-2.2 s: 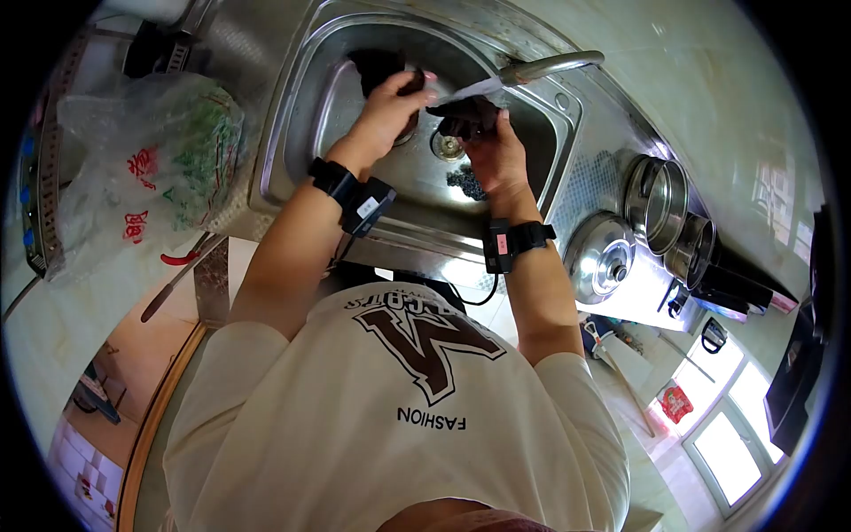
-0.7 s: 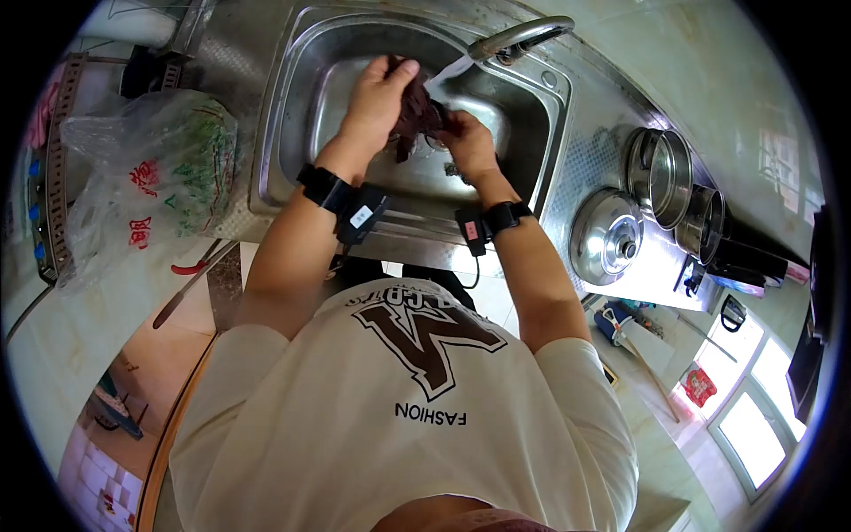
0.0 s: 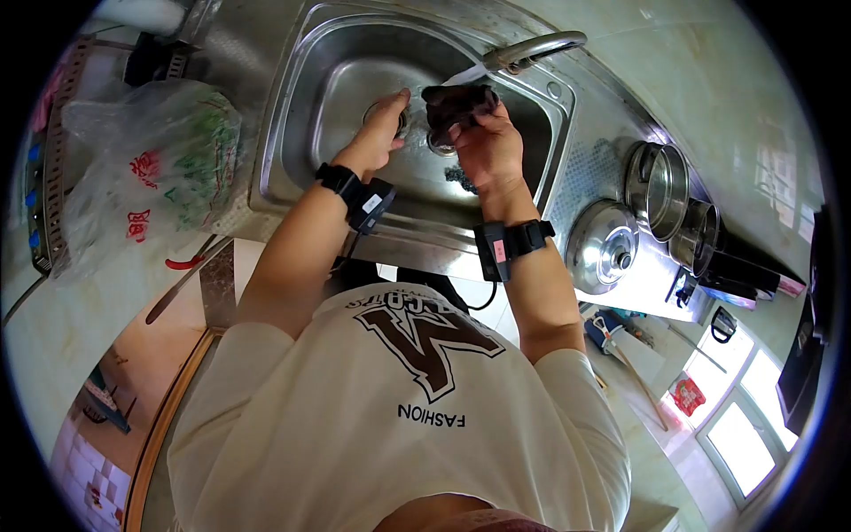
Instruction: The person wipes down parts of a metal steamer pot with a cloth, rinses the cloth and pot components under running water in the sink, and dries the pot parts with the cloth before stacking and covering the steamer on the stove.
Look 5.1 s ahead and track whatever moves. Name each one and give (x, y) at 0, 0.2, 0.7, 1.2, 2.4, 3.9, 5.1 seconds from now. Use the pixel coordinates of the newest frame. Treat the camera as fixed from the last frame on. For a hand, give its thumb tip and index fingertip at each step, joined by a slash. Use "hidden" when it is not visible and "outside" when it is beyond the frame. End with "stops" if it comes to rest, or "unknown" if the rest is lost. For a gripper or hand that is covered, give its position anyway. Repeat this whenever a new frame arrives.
dark brown cloth: (457, 105) (464, 113) (443, 113) (441, 121) (431, 116) (464, 122) (443, 110)
left hand: (408, 91)/(406, 97) (413, 93)/(425, 106) (449, 94)/(444, 82) (441, 93)/(441, 80) (417, 70)/(432, 88) (457, 104)/(462, 89) (421, 124)/(409, 89)
right hand: (481, 116)/(480, 93) (518, 111)/(498, 91) (456, 101)/(441, 93) (458, 95)/(443, 93) (447, 101)/(425, 94) (476, 100)/(447, 95) (475, 81)/(467, 92)

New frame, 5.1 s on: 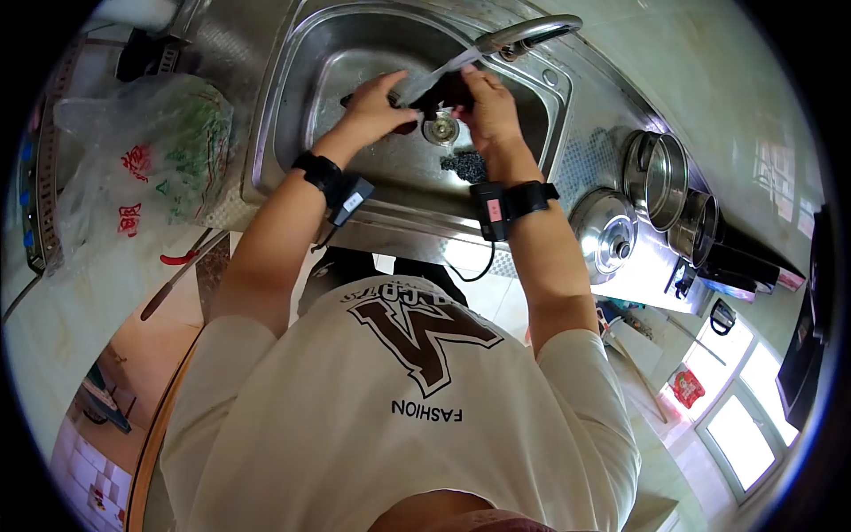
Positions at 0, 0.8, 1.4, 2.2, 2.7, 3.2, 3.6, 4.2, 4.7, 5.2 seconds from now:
dark brown cloth: (436, 96) (381, 111) (475, 144) (432, 92) (387, 141) (373, 147) (381, 172) (354, 188) (335, 201) (370, 180)
perforated steel steamer basket with black handles: (656, 180) (656, 180) (656, 180) (656, 180) (660, 180) (626, 165) (496, 161) (421, 105) (408, 123) (428, 104)
left hand: (414, 111)/(402, 77) (396, 157)/(401, 140) (460, 148)/(484, 114) (441, 85)/(431, 62) (383, 131)/(372, 111) (360, 141)/(353, 114) (388, 127)/(385, 131) (349, 135)/(329, 114) (325, 156)/(316, 130) (364, 137)/(356, 113)
right hand: (469, 66)/(461, 77) (519, 163)/(523, 153) (468, 156)/(465, 119) (615, 156)/(613, 148) (649, 188)/(633, 182) (635, 227)/(626, 225) (553, 210)/(546, 202) (478, 143)/(476, 133) (480, 160)/(475, 155) (469, 186)/(501, 132)

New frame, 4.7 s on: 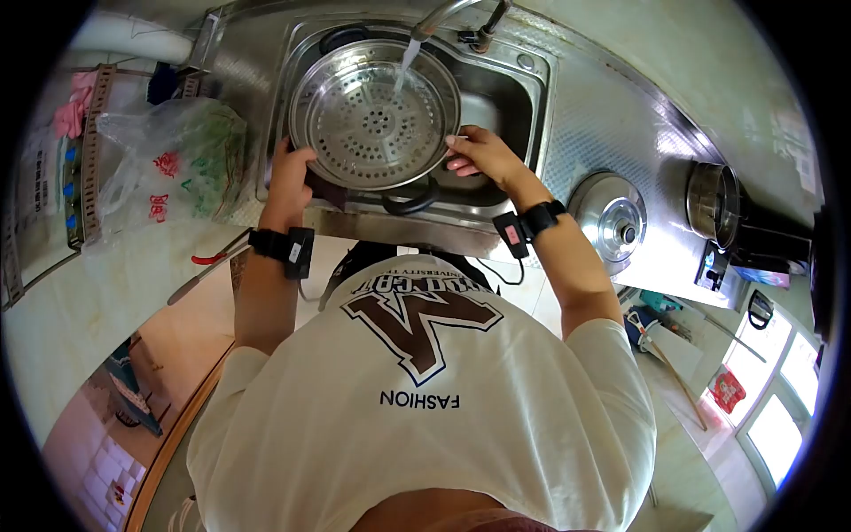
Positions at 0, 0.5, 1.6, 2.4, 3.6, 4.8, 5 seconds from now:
dark brown cloth: (326, 190) (353, 169) (347, 167) hidden (277, 141) (265, 146) (264, 146)
perforated steel steamer basket with black handles: (376, 114) (392, 96) (411, 109) (393, 125) (329, 99) (329, 107) (329, 109)
left hand: (313, 151)/(307, 132) (342, 132)/(338, 114) (336, 127)/(333, 120) (313, 103)/(336, 115) (301, 133)/(250, 126) unknown
right hand: (449, 139)/(451, 139) (437, 161)/(460, 109) (422, 92)/(419, 92) (418, 164)/(411, 157) (445, 45)/(504, 39) (465, 35)/(462, 36) (466, 32)/(459, 32)

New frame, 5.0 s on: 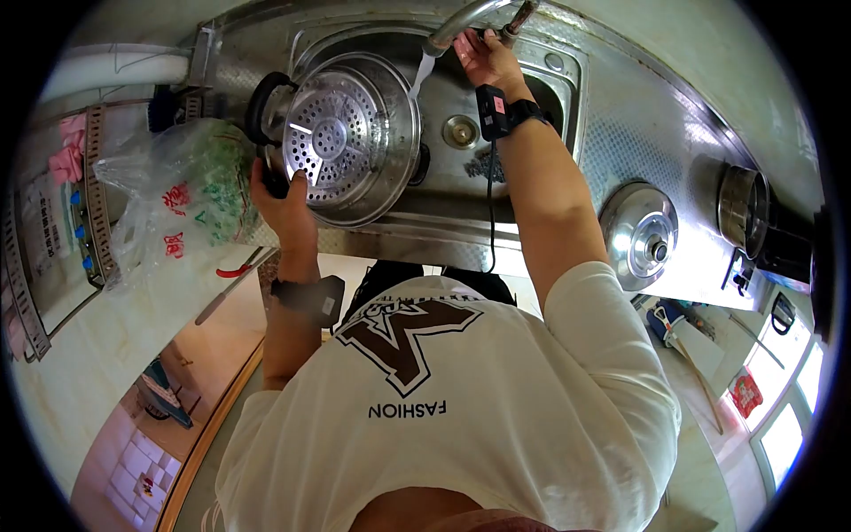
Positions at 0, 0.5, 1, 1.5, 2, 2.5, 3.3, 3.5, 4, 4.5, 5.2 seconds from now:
dark brown cloth: (275, 180) (277, 176) (280, 173) (280, 173) (283, 171) (283, 170) (290, 170) (285, 173) (381, 238) (395, 185) (396, 193)
perforated steel steamer basket with black handles: (342, 137) (342, 138) (341, 137) (345, 137) (349, 136) (351, 136) (341, 116) (340, 124) (418, 154) (501, 145) (535, 146)
left hand: (299, 171)/(259, 160) (300, 169)/(263, 158) (305, 164)/(262, 156) (305, 163)/(264, 154) (309, 162)/(265, 154) (308, 161)/(268, 152) (324, 170)/(261, 143) (319, 175)/(254, 153) (352, 178)/(340, 166) (369, 176)/(358, 163) (372, 193)/(353, 180)
right hand: (488, 31)/(480, 31) (480, 25)/(475, 29) (490, 24)/(481, 33) (488, 36)/(485, 36) (479, 23)/(480, 33) (486, 28)/(480, 32) (530, 147)/(526, 142) (542, 158)/(536, 151) (476, 246)/(472, 203) (546, 169)/(528, 170) (608, 181)/(590, 162)

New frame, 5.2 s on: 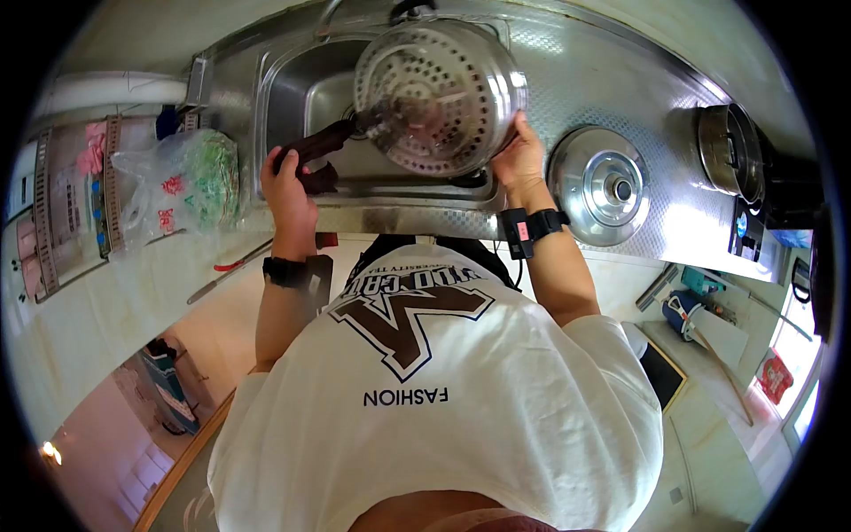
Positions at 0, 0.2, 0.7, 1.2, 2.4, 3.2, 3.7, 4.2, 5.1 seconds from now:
dark brown cloth: (315, 153) (315, 173) (303, 174) (297, 192) (362, 190) (506, 204) (507, 215) (514, 206) (509, 218)
perforated steel steamer basket with black handles: (439, 97) (472, 91) (476, 89) (438, 102) (762, 149) (759, 151) stops
left hand: (292, 153)/(282, 148) (291, 161)/(281, 157) (286, 172)/(280, 164) (282, 185)/(277, 175) (336, 183)/(326, 170) (495, 188)/(475, 174) (496, 191)/(474, 176) (505, 182)/(486, 168) (499, 194)/(476, 181)
right hand: (522, 113)/(503, 102) (547, 124)/(524, 108) (539, 148)/(512, 121) (498, 156)/(469, 132) (758, 214)/(768, 216) (761, 204)/(767, 206) (760, 208)/(766, 208) (757, 208)/(762, 208) (748, 193)/(746, 182)

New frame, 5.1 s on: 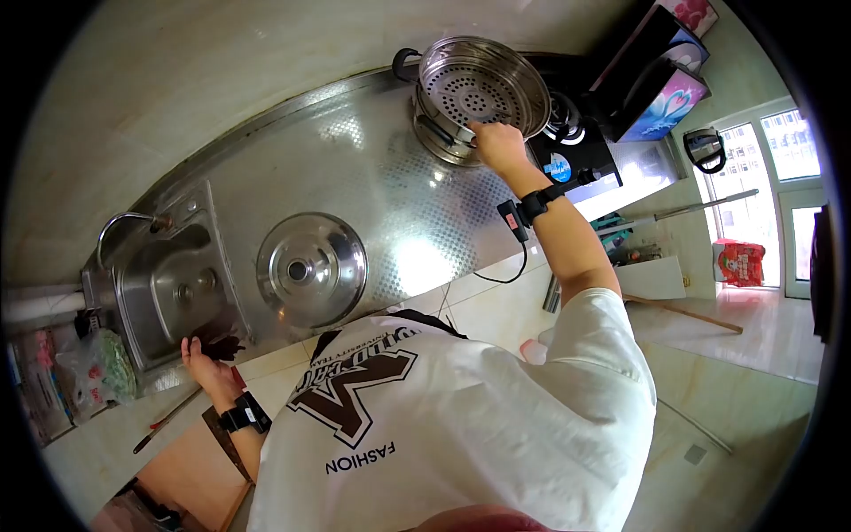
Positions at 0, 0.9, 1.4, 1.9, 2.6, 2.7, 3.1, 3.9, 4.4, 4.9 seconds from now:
dark brown cloth: (219, 346) (223, 275) (280, 243) (175, 279) (128, 311) (127, 309) (129, 317) (148, 305) (137, 302) (136, 328)
left hand: (194, 337)/(186, 333) (212, 280)/(200, 262) (272, 244)/(265, 217) (159, 305)/(142, 279) (111, 315)/(119, 296) (118, 323)/(118, 295) (131, 314)/(122, 303) (151, 322)/(153, 301) (123, 311)/(137, 297) (141, 323)/(117, 309)
right hand: (479, 140)/(471, 130) (426, 183)/(419, 156) (292, 285)/(280, 203) (205, 275)/(192, 253) (134, 336)/(138, 304) (133, 329)/(136, 305) (131, 335)/(134, 331) (154, 316)/(143, 297) (142, 327)/(149, 289) (138, 344)/(141, 339)

